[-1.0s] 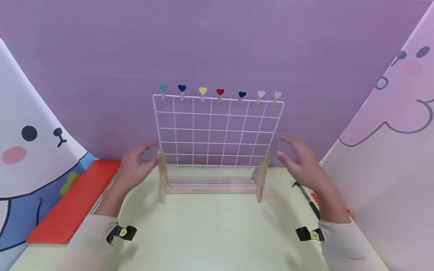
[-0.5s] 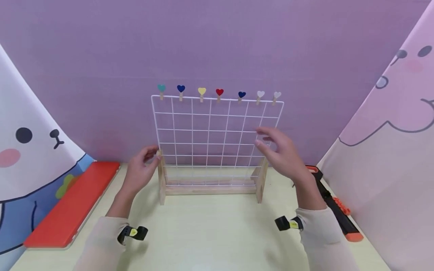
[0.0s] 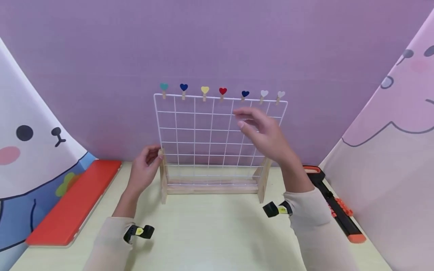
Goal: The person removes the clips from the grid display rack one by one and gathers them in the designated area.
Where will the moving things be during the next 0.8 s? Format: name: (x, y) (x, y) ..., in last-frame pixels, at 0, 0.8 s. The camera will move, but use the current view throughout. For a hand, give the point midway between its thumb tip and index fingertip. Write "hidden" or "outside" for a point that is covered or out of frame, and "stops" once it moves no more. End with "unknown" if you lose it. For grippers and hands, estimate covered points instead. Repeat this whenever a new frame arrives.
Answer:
right hand: (235, 120) (219, 95)

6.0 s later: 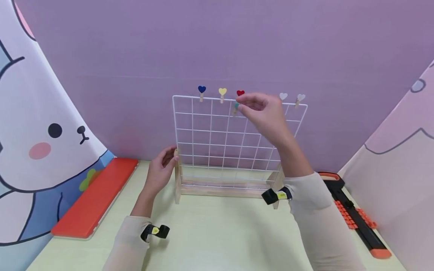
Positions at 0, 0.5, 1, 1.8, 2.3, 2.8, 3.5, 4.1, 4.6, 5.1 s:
teal heart clip: (236, 108) (253, 131) (263, 151) (285, 183) (291, 189) (287, 199) (284, 198) stops
right hand: (236, 104) (253, 128) (263, 151) (284, 182) (289, 188) (284, 197) (282, 197) (282, 197) (283, 196) (286, 192)

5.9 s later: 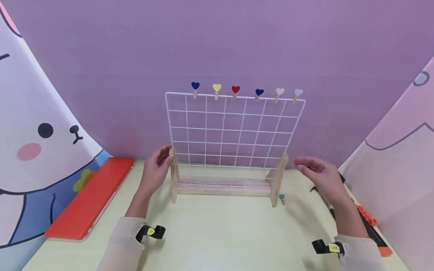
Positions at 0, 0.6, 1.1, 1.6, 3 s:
right hand: (296, 164) (281, 146) (261, 132) (249, 118) (209, 74)

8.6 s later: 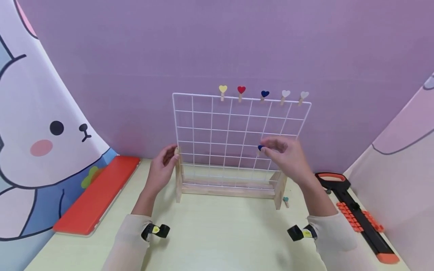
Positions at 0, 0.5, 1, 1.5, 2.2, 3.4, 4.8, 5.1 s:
dark blue heart clip: (260, 149) (272, 174) (280, 197) (292, 210) (291, 216) stops
right hand: (260, 147) (271, 172) (279, 194) (290, 208) (289, 216) (288, 214) (309, 155) (310, 144)

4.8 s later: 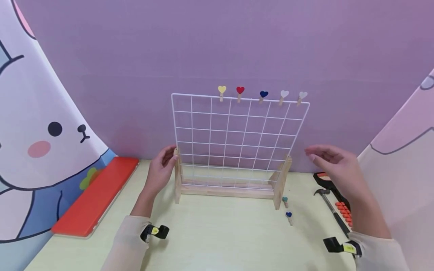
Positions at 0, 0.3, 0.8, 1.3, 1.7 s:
right hand: (308, 155) (309, 144) (307, 127) (298, 106) (283, 96)

